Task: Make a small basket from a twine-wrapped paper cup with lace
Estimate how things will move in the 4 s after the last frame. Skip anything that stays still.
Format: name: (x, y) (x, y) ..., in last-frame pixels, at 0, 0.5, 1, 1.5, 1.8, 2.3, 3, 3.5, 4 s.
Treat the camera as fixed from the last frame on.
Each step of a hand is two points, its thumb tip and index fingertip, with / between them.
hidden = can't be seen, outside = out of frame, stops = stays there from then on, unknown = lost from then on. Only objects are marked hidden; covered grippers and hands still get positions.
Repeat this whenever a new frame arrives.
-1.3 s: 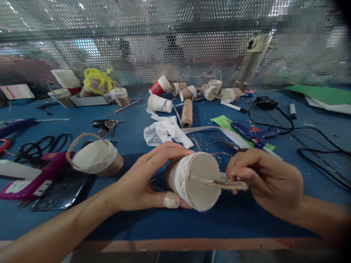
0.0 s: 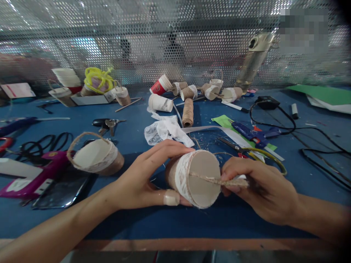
twine-wrapped paper cup basket with lace and braided handle: (194, 178) (194, 178) (194, 179) (194, 178) (194, 178) (194, 181) (195, 185) (196, 188) (196, 190)
left hand: (188, 215)/(198, 156) (189, 216)/(198, 157) (189, 214)/(198, 158) (188, 212)/(197, 157) (188, 212)/(197, 157) (187, 212)/(198, 159) (186, 217)/(199, 160) (186, 225)/(203, 163) (186, 225)/(203, 165)
right hand: (226, 187)/(224, 185) (227, 188)/(224, 187) (227, 186)/(223, 187) (224, 189)/(221, 184) (221, 195)/(216, 182) (222, 204)/(215, 190) (221, 206)/(215, 195) (220, 219)/(216, 205) (220, 222)/(217, 206)

